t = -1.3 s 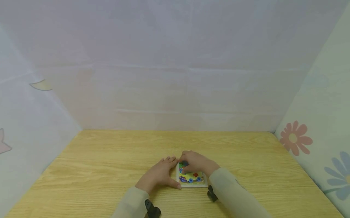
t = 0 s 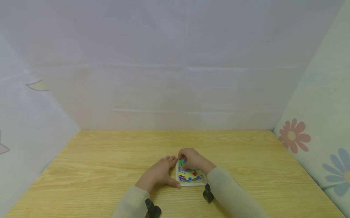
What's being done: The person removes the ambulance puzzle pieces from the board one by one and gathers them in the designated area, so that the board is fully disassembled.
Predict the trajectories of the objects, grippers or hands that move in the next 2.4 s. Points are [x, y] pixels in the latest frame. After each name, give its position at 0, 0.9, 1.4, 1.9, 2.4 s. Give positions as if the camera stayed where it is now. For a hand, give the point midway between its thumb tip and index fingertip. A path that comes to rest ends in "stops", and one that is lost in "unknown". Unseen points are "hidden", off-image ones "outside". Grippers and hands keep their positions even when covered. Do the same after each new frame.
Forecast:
puzzle piece with green tree: [182, 162] [191, 158] [205, 157] [209, 159] [210, 159]
right hand: [176, 165] [185, 154] [199, 153] [203, 155] [204, 148]

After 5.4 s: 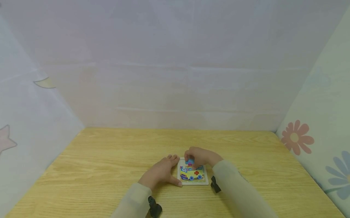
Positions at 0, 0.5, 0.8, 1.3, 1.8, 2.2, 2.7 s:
blue puzzle piece with pink siren: [190, 162] [190, 161] [191, 161] [191, 158] [193, 154] [198, 147] [207, 146]
right hand: [185, 166] [184, 164] [184, 162] [185, 158] [188, 153] [193, 147] [202, 145]

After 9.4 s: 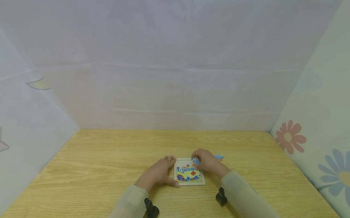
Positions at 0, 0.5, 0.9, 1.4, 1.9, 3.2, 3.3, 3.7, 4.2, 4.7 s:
blue and orange corner puzzle piece: [196, 162] [196, 161] [195, 160] [198, 157] [205, 153] [227, 151] [227, 151] [228, 154] [228, 156] [229, 158]
right hand: [189, 164] [188, 165] [187, 162] [191, 157] [198, 153] [221, 150] [222, 150] [223, 154] [224, 155] unknown

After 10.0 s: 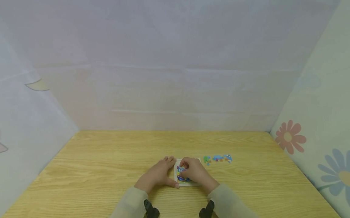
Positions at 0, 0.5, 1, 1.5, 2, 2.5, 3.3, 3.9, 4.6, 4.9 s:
puzzle piece with ambulance windshield: [180, 170] [181, 165] [188, 160] [200, 160] [209, 164] [211, 170] [211, 170] [211, 170] hidden hidden
right hand: [175, 172] [175, 166] [183, 159] [195, 157] [205, 159] [207, 165] [208, 159] [199, 153] [187, 161] [184, 164]

